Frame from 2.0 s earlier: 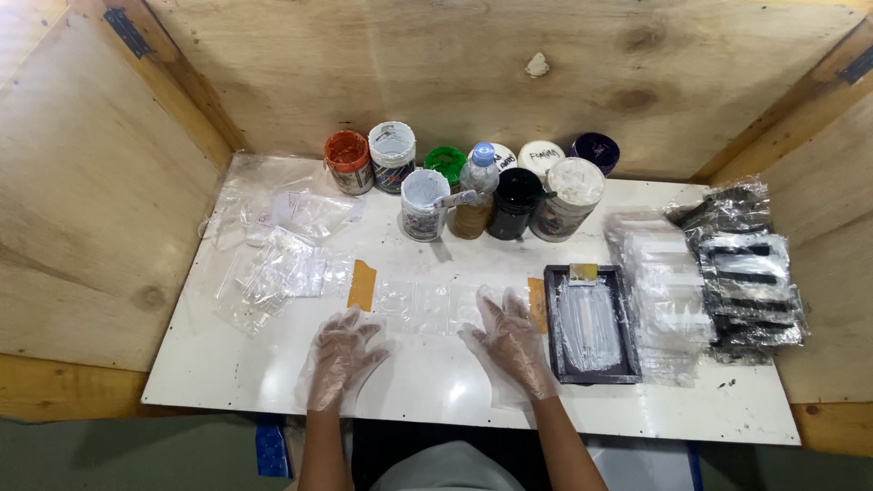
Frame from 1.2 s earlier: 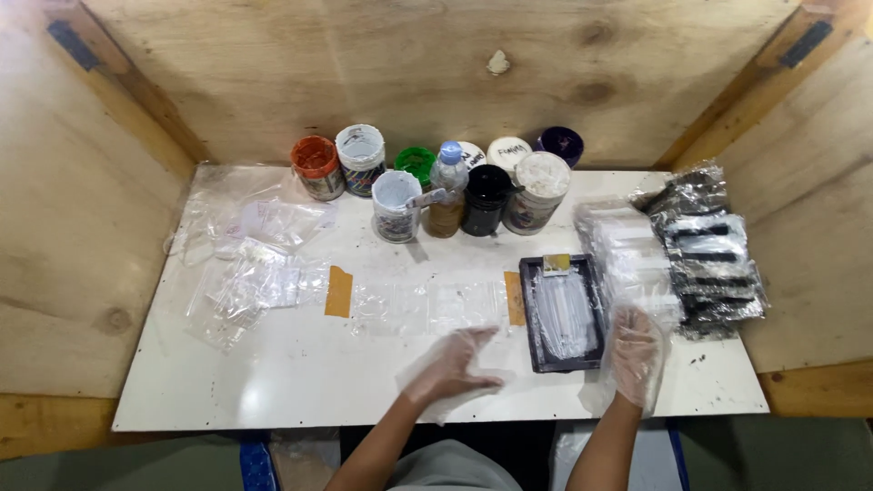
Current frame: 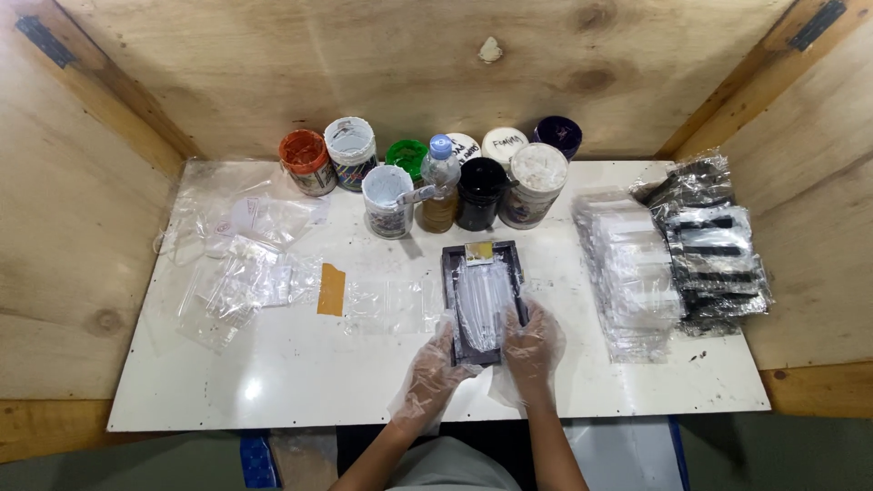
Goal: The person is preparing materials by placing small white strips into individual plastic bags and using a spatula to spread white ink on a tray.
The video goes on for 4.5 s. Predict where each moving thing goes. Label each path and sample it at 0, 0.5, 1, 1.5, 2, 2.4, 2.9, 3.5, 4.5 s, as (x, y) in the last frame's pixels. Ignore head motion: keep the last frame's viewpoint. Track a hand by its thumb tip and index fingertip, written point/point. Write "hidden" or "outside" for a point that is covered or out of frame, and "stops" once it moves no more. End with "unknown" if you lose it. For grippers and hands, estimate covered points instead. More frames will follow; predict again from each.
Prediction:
left hand: (478, 367)/(450, 320) (482, 369)/(451, 318) (479, 371)/(449, 326) (502, 370)/(488, 346) (522, 399)/(524, 388) (447, 350)/(457, 326) (391, 242)/(363, 227) (402, 269)/(359, 237) (351, 302)/(361, 249)
right hand: (510, 308)/(525, 301) (508, 310)/(525, 303) (503, 315)/(529, 297) (537, 293)/(531, 274) (529, 308)/(555, 255) (501, 282)/(498, 279) (385, 356)/(390, 351) (403, 330)/(405, 336) (412, 333)/(421, 336)

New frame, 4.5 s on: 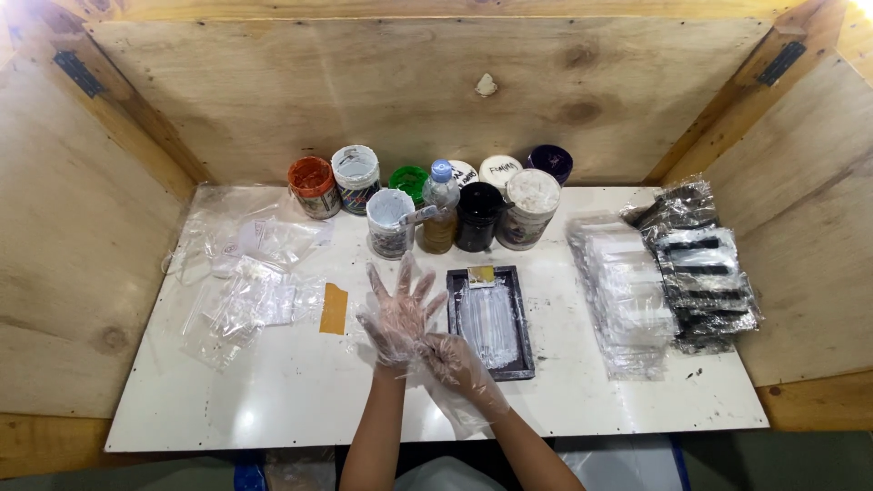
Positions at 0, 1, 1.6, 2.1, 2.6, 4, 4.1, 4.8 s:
small yellow squeegee spatula: (482, 276) (486, 276) (488, 306) (493, 317) (501, 354) (499, 354) (500, 358) (488, 274)
left hand: (356, 316)/(366, 266) (470, 374)/(460, 313) stops
right hand: (414, 348)/(422, 353) (487, 272)/(493, 277) (512, 305)/(513, 296) (501, 321)/(516, 316) (513, 344)/(532, 358) (517, 349)/(530, 341) (527, 348)/(529, 344) (489, 272)/(496, 277)

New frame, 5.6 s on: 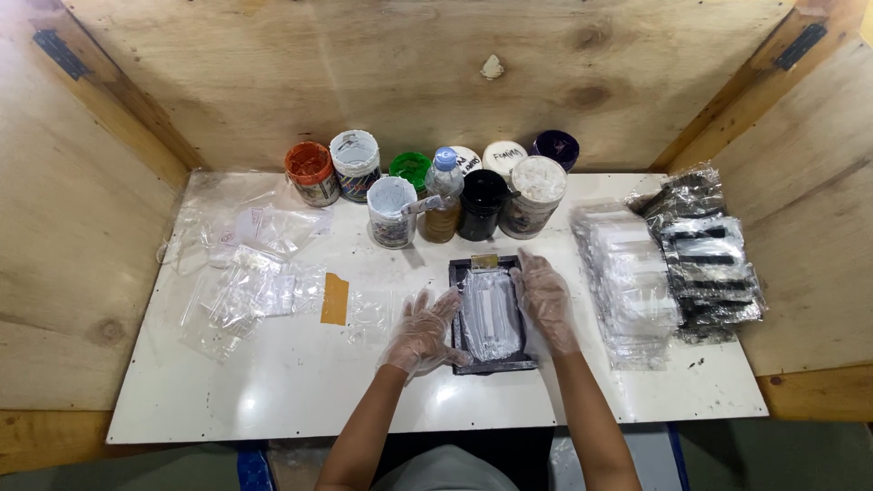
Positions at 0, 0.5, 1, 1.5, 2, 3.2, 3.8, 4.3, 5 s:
dark screen-printing frame with white ink: (491, 314) (491, 314) (485, 313) (525, 304) (537, 304) (442, 310) stops
small yellow squeegee spatula: (484, 262) (484, 262) (484, 262) (484, 262) (484, 262) (484, 262) (450, 270) (450, 309) (450, 287)
left hand: (468, 365)/(460, 301) (463, 337)/(450, 295) (446, 331)/(444, 301) (444, 333)/(443, 301) (439, 333)/(435, 294) (427, 332)/(416, 314) (417, 343)/(416, 319) (419, 343)/(415, 318) (407, 324)/(415, 321)
right hand: (514, 273)/(518, 249) (515, 314)/(531, 291) (515, 315)/(522, 301) (553, 312)/(559, 302) (574, 310)/(580, 305) (485, 301)/(477, 277) (452, 281)/(454, 277) (456, 309)/(457, 323) (461, 296)/(459, 292)

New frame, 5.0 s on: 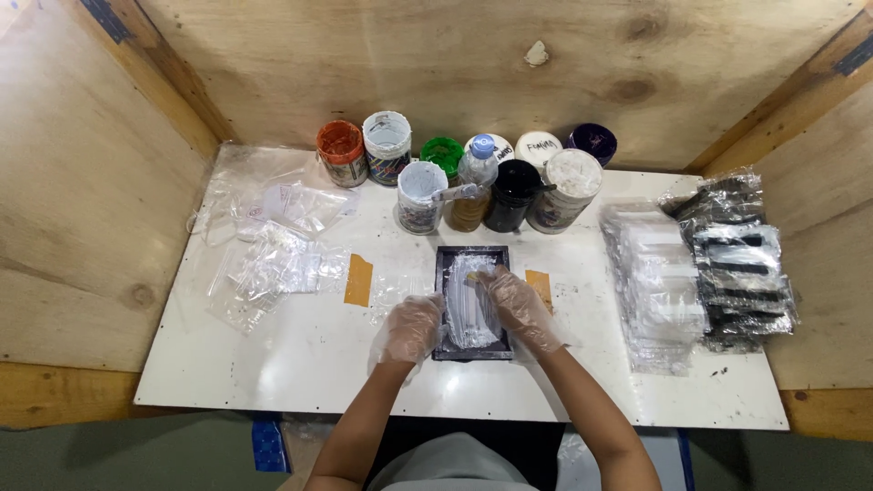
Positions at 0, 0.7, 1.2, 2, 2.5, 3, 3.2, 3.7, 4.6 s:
small yellow squeegee spatula: (475, 278) (481, 337) (477, 276) (479, 336) (478, 322) (482, 343) (482, 335) (475, 286) (480, 305)
right hand: (487, 288)/(484, 283) (493, 326)/(495, 328) (488, 285)/(484, 288) (490, 338)/(497, 341) (488, 333)/(491, 338) (488, 345)/(495, 347) (495, 324)/(492, 324) (488, 288)/(487, 287) (493, 307)/(493, 309)

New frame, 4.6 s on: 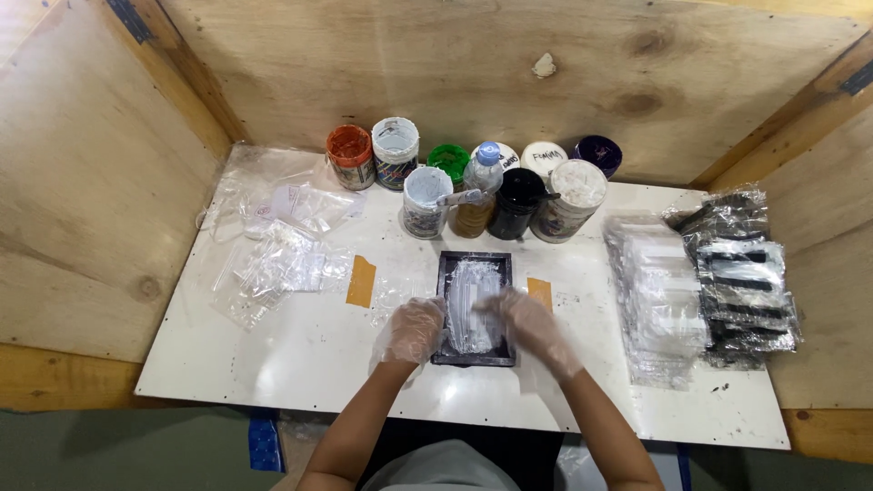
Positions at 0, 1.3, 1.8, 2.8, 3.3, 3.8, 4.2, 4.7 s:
dark screen-printing frame with white ink: (475, 308) (476, 304) (473, 304) (383, 293) (432, 306) stops
small yellow squeegee spatula: (480, 308) (436, 252) stops
left hand: (432, 312)/(433, 319) (458, 333)/(434, 286) (450, 329)/(437, 303) (386, 327)/(375, 304) (402, 324)/(393, 300) (402, 328)/(392, 308) (403, 328)/(392, 302) (403, 317)/(395, 303)
right hand: (493, 311)/(493, 313) (533, 287)/(528, 281) (524, 287)/(522, 286) (525, 300)/(531, 294) (520, 299)/(526, 296) (518, 304)/(522, 296) (532, 302)/(537, 294) (468, 265)/(467, 249)

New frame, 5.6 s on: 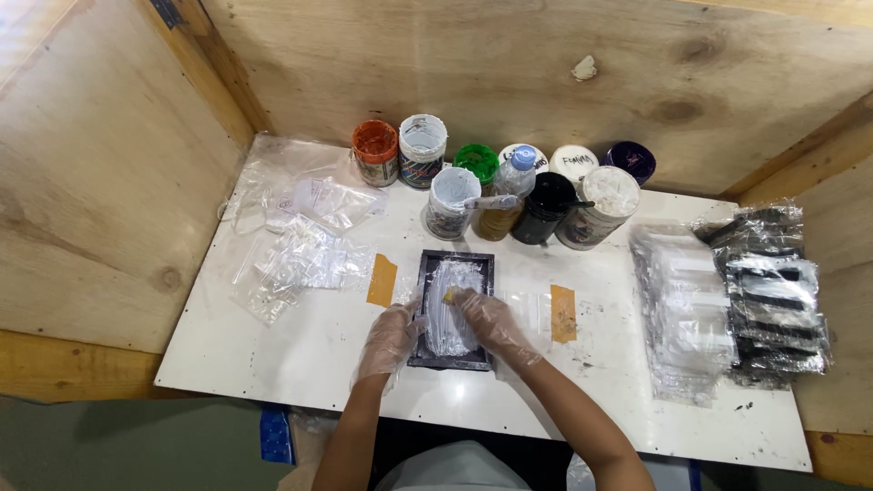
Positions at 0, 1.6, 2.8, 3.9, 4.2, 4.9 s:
small yellow squeegee spatula: (453, 296) (455, 330) (451, 340) (456, 322) (450, 346) (458, 252)
right hand: (462, 302)/(460, 315) (489, 323)/(475, 313) (470, 326)/(478, 333) (466, 326)/(467, 333) (464, 346)/(451, 342) (483, 243)/(493, 234)

